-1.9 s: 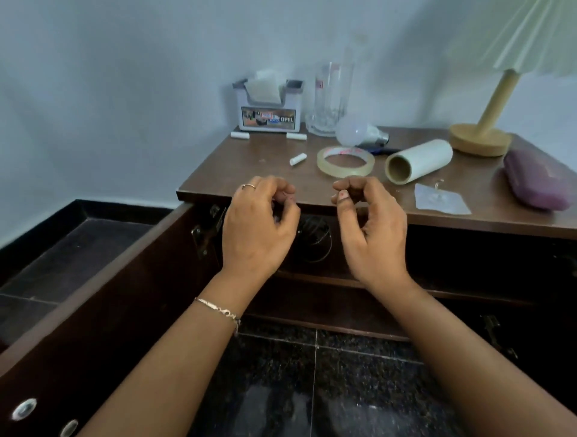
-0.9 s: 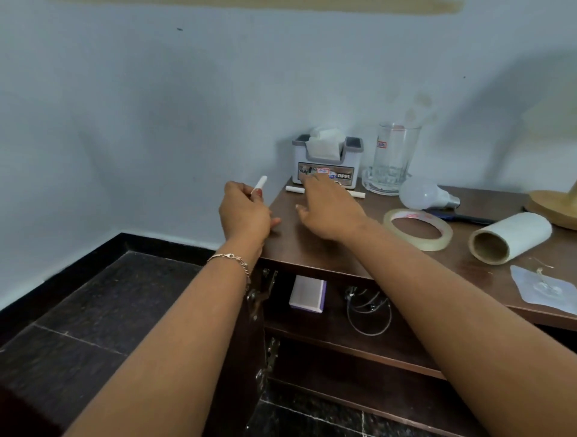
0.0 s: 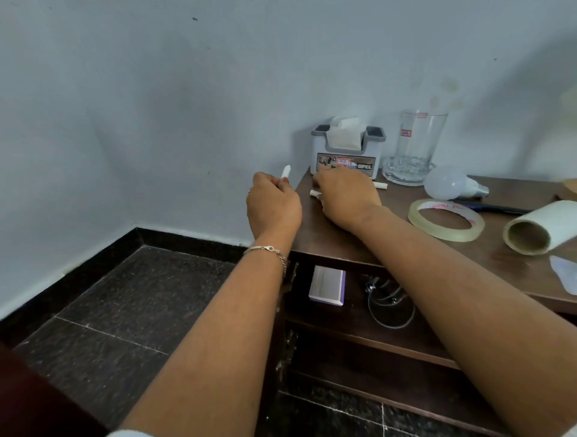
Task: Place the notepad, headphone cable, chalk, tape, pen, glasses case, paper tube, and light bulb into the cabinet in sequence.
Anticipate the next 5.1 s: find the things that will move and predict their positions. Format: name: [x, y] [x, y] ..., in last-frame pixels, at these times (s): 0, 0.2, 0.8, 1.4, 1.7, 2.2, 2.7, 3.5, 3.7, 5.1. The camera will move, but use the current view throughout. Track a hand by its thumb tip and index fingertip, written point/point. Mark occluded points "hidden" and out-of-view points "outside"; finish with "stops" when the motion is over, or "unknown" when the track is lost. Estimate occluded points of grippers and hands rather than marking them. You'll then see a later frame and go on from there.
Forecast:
white chalk piece: [286, 172] [294, 173] [455, 305] [433, 323] [434, 309] [438, 312] stops
white chalk piece: [316, 194] [337, 196] [459, 329] [462, 321] [447, 310] stops
white chalk piece: [380, 186] [380, 186] [380, 186] [380, 186] [380, 186] [380, 186] [380, 186] [380, 186] [380, 186] [391, 218]
clear tape roll: [445, 220] [445, 220] [445, 220] [445, 220] [445, 220] [445, 220] [445, 220] [445, 220] [445, 220] [427, 215]
left hand: [281, 174]/[282, 181] [289, 174]/[287, 180] [439, 310]/[435, 303] [430, 318]/[427, 322] [437, 308]/[421, 310] [435, 312]/[430, 303] [476, 294]/[462, 291] [380, 201]/[374, 189] [378, 193]/[381, 176] [389, 226]/[392, 211]
right hand: [326, 189]/[322, 184] [346, 199]/[337, 181] [460, 340]/[463, 310] [466, 330]/[473, 329] [451, 310]/[461, 315] [484, 323]/[480, 329] [509, 311]/[500, 317] [404, 225]/[419, 197] [405, 223]/[420, 196] [425, 220]/[424, 212]

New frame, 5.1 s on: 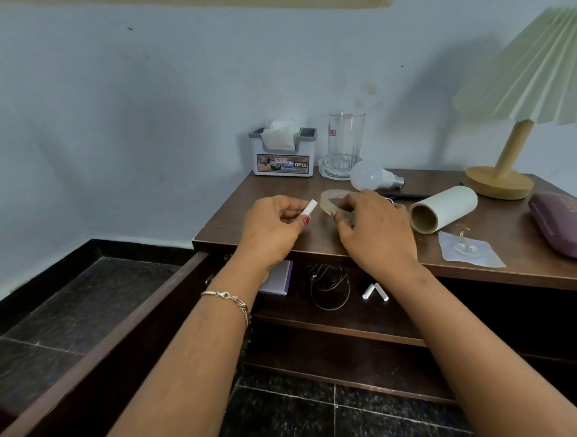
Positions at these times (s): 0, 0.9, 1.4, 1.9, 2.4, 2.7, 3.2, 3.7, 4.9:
white chalk piece: [309, 208] [348, 301] [376, 307] [375, 295] [373, 299] stops
clear tape roll: [337, 203] [439, 318] [454, 326] [444, 316] [428, 287] [421, 287] stops
left hand: [307, 215]/[310, 201] [348, 317]/[346, 303] [372, 311]/[374, 302] [380, 295]/[368, 289] [383, 279]/[371, 278] [386, 279]/[374, 279] [425, 290]/[410, 303] [454, 221]/[429, 207] [388, 194]/[376, 187]
right hand: [337, 208]/[339, 201] [485, 306]/[457, 319] [489, 328]/[479, 335] [476, 323]/[472, 323] [447, 290]/[452, 282] [445, 301]/[445, 286] [476, 311]/[467, 298] [480, 268]/[489, 237] [459, 233]/[462, 224]

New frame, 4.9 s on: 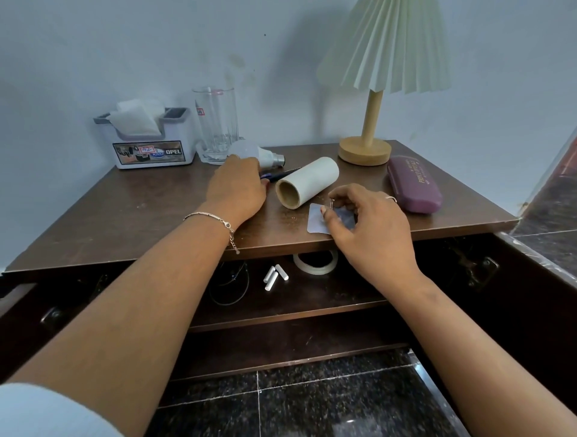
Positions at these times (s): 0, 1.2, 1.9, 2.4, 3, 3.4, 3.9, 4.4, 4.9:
dark blue pen: [278, 176] [282, 260] [337, 291] hidden hidden hidden hidden hidden hidden
clear adhesive wall hook: [328, 218] [357, 287] [389, 293] [386, 270] [378, 261] [383, 265] stops
purple glasses case: [414, 184] [414, 184] [414, 184] [414, 184] [414, 184] [414, 184] [414, 184] [411, 176] [399, 187]
left hand: [266, 173]/[256, 167] [225, 274]/[222, 278] [322, 289]/[325, 287] [360, 269]/[355, 257] [359, 266]/[355, 258] [359, 274]/[357, 259] [452, 201]/[437, 191] [451, 195]/[393, 177] [401, 202]/[389, 179]
right hand: [324, 205]/[328, 196] [369, 272]/[369, 264] [401, 289]/[399, 284] [401, 269]/[398, 261] [385, 258]/[388, 249] [395, 272]/[393, 262] [471, 200]/[470, 190] [468, 183]/[457, 176] [457, 176]/[443, 176]

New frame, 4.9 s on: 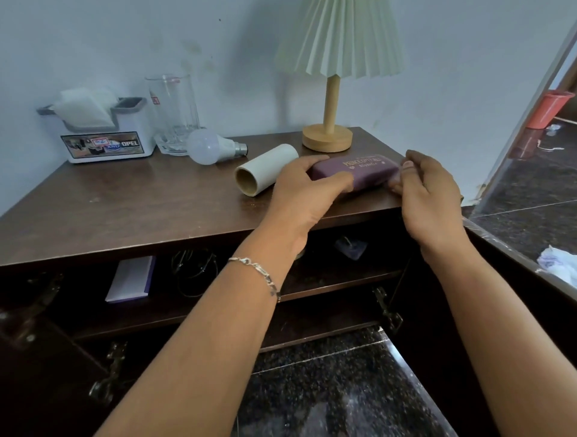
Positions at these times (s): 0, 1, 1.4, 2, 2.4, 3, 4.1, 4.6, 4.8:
purple glasses case: [355, 171] [218, 357] [198, 362] [190, 328] [167, 326] [150, 337] hidden hidden hidden
left hand: [352, 184]/[342, 163] [165, 393]/[178, 358] [155, 395]/[152, 382] [174, 373]/[174, 364] [157, 370]/[155, 360] [146, 371]/[140, 370] [115, 277]/[117, 264] [255, 184]/[215, 162] [275, 179]/[222, 160]
right hand: [403, 157]/[394, 158] [250, 334]/[244, 330] [221, 352]/[222, 350] [205, 342]/[200, 332] [186, 344]/[177, 339] [174, 353]/[162, 356] [157, 270]/[133, 258] [272, 153]/[281, 137] [282, 153]/[300, 136]

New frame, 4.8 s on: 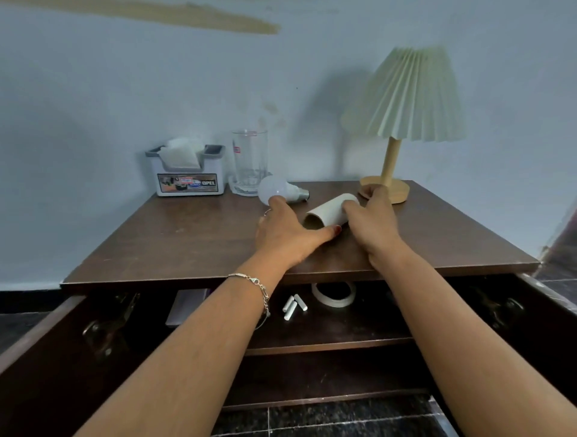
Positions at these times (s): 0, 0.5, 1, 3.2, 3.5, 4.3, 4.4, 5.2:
white paper tube: [331, 213] [322, 206] [301, 251] [251, 355] stops
left hand: [343, 227]/[291, 205] [316, 206]/[294, 202] [267, 258]/[260, 239] [250, 381]/[243, 351] [254, 375]/[236, 343] [249, 398]/[233, 358] [249, 405]/[235, 363] [237, 372]/[236, 340]
right hand: [348, 203]/[363, 188] [349, 198]/[349, 190] [336, 243]/[341, 243] outside outside unknown

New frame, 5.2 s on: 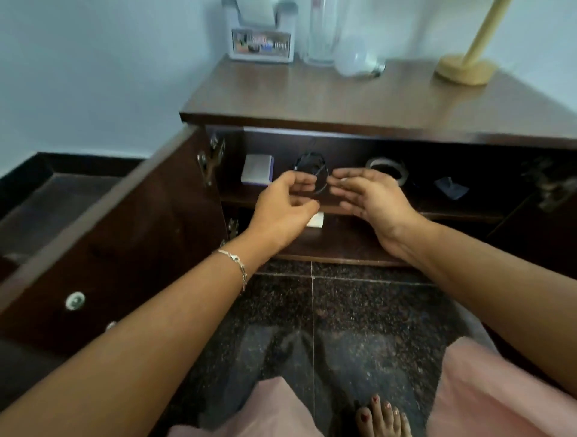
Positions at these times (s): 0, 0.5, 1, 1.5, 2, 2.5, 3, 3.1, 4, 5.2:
white light bulb: [357, 59] [357, 59] [357, 59] [359, 59] [370, 59] [362, 86] [361, 201] [359, 223] [357, 244] [350, 219]
left hand: [316, 203]/[316, 180] [348, 77]/[342, 61] [350, 71]/[325, 46] [360, 69]/[339, 49] [376, 51]/[345, 62] [364, 78]/[349, 79] [358, 200]/[356, 198] [358, 221]/[355, 219] [354, 260]/[350, 252] [346, 233]/[352, 230]
right hand: [344, 180]/[332, 173] [380, 76]/[373, 67] [387, 70]/[404, 55] [378, 68]/[383, 58] [383, 73]/[394, 56] [402, 88]/[396, 84] [395, 202]/[385, 193] [393, 225]/[384, 217] [361, 257]/[369, 257] [352, 232]/[356, 230]

